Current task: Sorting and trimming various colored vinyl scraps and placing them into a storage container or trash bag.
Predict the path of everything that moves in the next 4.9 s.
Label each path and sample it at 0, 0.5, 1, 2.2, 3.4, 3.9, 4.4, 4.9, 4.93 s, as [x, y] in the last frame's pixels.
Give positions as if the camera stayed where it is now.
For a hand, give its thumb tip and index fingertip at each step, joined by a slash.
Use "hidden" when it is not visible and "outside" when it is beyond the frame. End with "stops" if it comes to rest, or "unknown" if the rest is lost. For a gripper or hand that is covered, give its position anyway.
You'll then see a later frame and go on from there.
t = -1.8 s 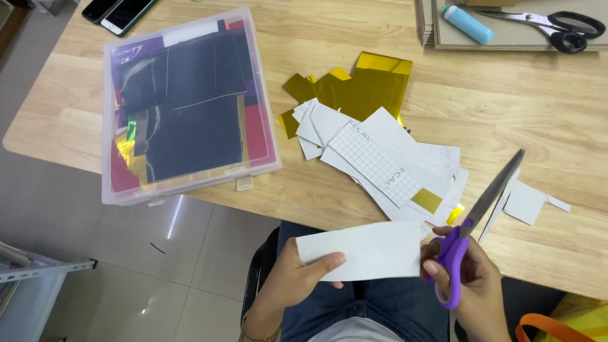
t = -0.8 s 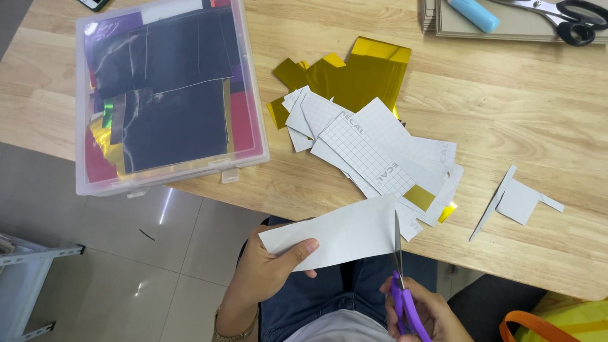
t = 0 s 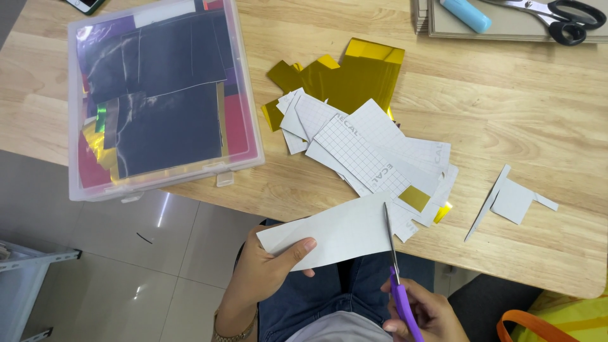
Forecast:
purple-handled scissors: [395, 277] [415, 277] [452, 276] [500, 245] [503, 200] [491, 206] stops
blue vinyl rectangle with white backing: [328, 234] [353, 247] [395, 241] [425, 219] [323, 228] [322, 234] [360, 273] [345, 278] [348, 275]
left hand: [314, 241]/[319, 236] [340, 251]/[343, 248] [380, 242]/[380, 240] [411, 227]/[418, 218] [294, 254]/[299, 268] [296, 266]/[313, 260] [362, 301]/[369, 310] outside/[364, 318] outside/[365, 321]
right hand: [384, 328]/[382, 294] [396, 324]/[393, 282] [421, 319]/[421, 284] [459, 272]/[453, 250] [502, 238]/[523, 218] [339, 316]/[331, 295] outside/[364, 316] outside/[366, 339] outside/[368, 339]

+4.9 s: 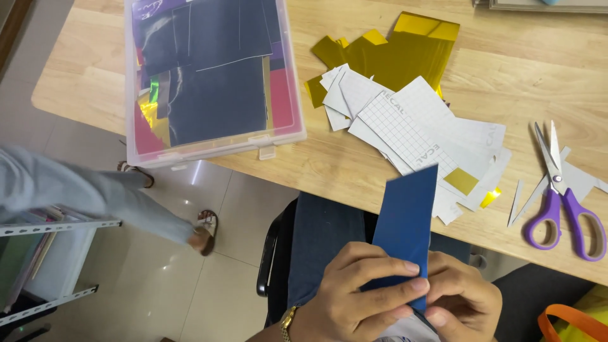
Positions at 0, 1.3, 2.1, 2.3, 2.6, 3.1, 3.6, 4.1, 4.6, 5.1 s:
blue vinyl rectangle with white backing: [404, 239] [425, 237] [433, 228] [431, 230] [426, 232] [419, 235] [427, 229] [364, 210] [314, 193] [324, 180]
left hand: [406, 308]/[423, 282] [424, 307]/[436, 300] [421, 308]/[415, 290] [417, 310]/[413, 290] [416, 311]/[413, 292] [414, 310]/[413, 294] [416, 294]/[415, 288] [363, 245]/[366, 249] [322, 209]/[322, 215] [335, 195]/[335, 199]
right hand: [433, 312]/[420, 304] [450, 320]/[434, 313] [405, 301]/[422, 267] [406, 303]/[420, 270] [404, 306]/[419, 277] [403, 311]/[414, 280] [410, 304]/[420, 275] [395, 244]/[394, 237] [366, 202]/[359, 196] [373, 199]/[356, 180]

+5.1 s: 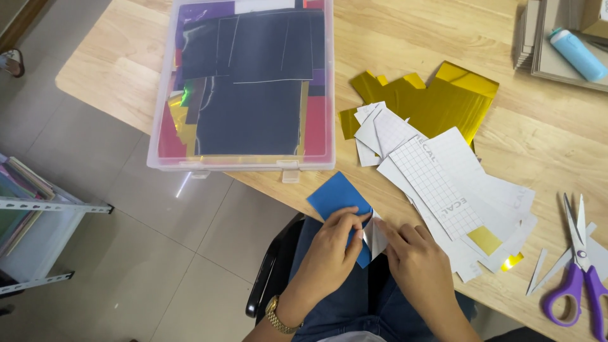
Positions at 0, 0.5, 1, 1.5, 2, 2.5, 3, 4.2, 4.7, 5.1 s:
blue vinyl rectangle with white backing: [348, 215] [350, 213] [351, 213] [352, 212] [355, 211] [350, 212] [349, 207] [356, 212] [360, 255] [305, 159]
left hand: [361, 234]/[360, 238] [367, 235]/[365, 242] [375, 241]/[376, 230] [379, 258]/[382, 224] [385, 280]/[400, 237] [378, 294]/[396, 244] [357, 221]/[358, 215] [376, 229]/[363, 184] [335, 262]/[389, 255] [305, 175]/[333, 147]
right hand: [393, 241]/[378, 218] [416, 260]/[388, 235] [409, 261]/[393, 242] [411, 265]/[394, 242] [393, 272]/[398, 243] [383, 227]/[378, 208] [381, 219]/[376, 203] [388, 261]/[385, 240] [440, 232]/[472, 192] [434, 213]/[452, 188]

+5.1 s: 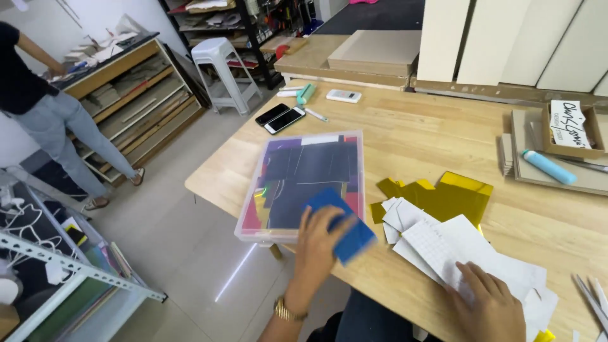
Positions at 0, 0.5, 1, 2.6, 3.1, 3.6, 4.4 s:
purple-handled scissors: [600, 315] [600, 315] [600, 315] outside outside outside outside
blue vinyl rectangle with white backing: [339, 225] [329, 212] stops
gold vinyl rectangle with grid backing: [441, 255] [454, 285] [435, 269] [414, 246] [418, 252] stops
left hand: [339, 238]/[356, 214] [443, 297]/[448, 279] [433, 274]/[440, 268] [428, 291]/[414, 243] [431, 304]/[423, 254] stops
right hand: [450, 287]/[460, 263] [487, 315]/[449, 299] outside/[578, 337] outside unknown

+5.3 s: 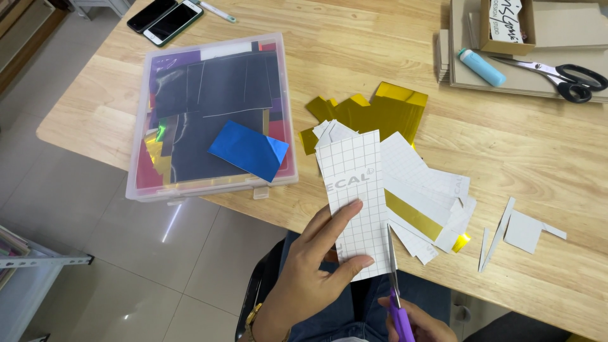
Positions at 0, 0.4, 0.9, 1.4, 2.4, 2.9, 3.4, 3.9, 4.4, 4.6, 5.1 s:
purple-handled scissors: [395, 294] [393, 293] [407, 296] [409, 290] [450, 282] [464, 275] [470, 269] [515, 268] [524, 273] [552, 277] [448, 278]
gold vinyl rectangle with grid backing: [356, 205] [354, 205] [385, 227] [400, 232] [455, 252] [466, 253] [473, 249] [478, 249] [426, 290] [423, 266] [361, 219]
left hand: [369, 261]/[359, 206] [369, 260]/[357, 205] [392, 277]/[386, 219] [409, 283]/[400, 222] [459, 301]/[456, 240] [469, 301]/[469, 243] [477, 296]/[477, 240] [477, 289]/[476, 238] [402, 282]/[407, 223] [323, 231]/[335, 197] [396, 261]/[381, 233]
right hand: [398, 318]/[379, 303] [388, 338]/[382, 303] [391, 336]/[392, 290] [388, 336]/[399, 287] [435, 314]/[441, 276] [443, 312]/[452, 270] [446, 299]/[458, 268] [477, 292]/[483, 264] [475, 290]/[493, 268] [477, 284]/[504, 271] [399, 303]/[420, 268]

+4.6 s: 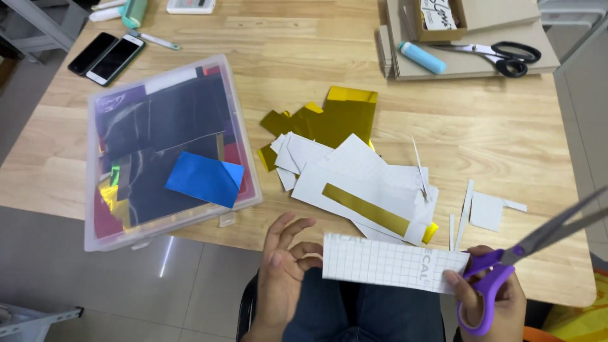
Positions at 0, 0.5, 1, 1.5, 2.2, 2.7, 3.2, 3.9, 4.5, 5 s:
purple-handled scissors: [511, 255] [414, 274] [387, 307] [389, 308] [389, 307] [389, 303] [391, 300] [433, 300] [454, 289] [526, 265]
gold vinyl rectangle with grid backing: [394, 264] [318, 232] [316, 217] [316, 218] [316, 218] [321, 216] [325, 213] [411, 215] [439, 210] [412, 295]
left hand: [278, 254]/[293, 214] [357, 270]/[339, 243] [343, 286]/[333, 231] [347, 287]/[332, 232] [348, 289]/[332, 232] [350, 283]/[334, 229] [360, 283]/[337, 224] [433, 288]/[422, 223] [457, 277]/[450, 218] [395, 307]/[409, 259]
right hand: [446, 273]/[468, 256] [372, 308]/[389, 268] [377, 326]/[364, 316] [378, 329]/[365, 320] [380, 326]/[366, 322] [378, 334]/[369, 321] outside/[376, 316] outside/[411, 308] [428, 325]/[435, 297] [463, 286]/[480, 266]

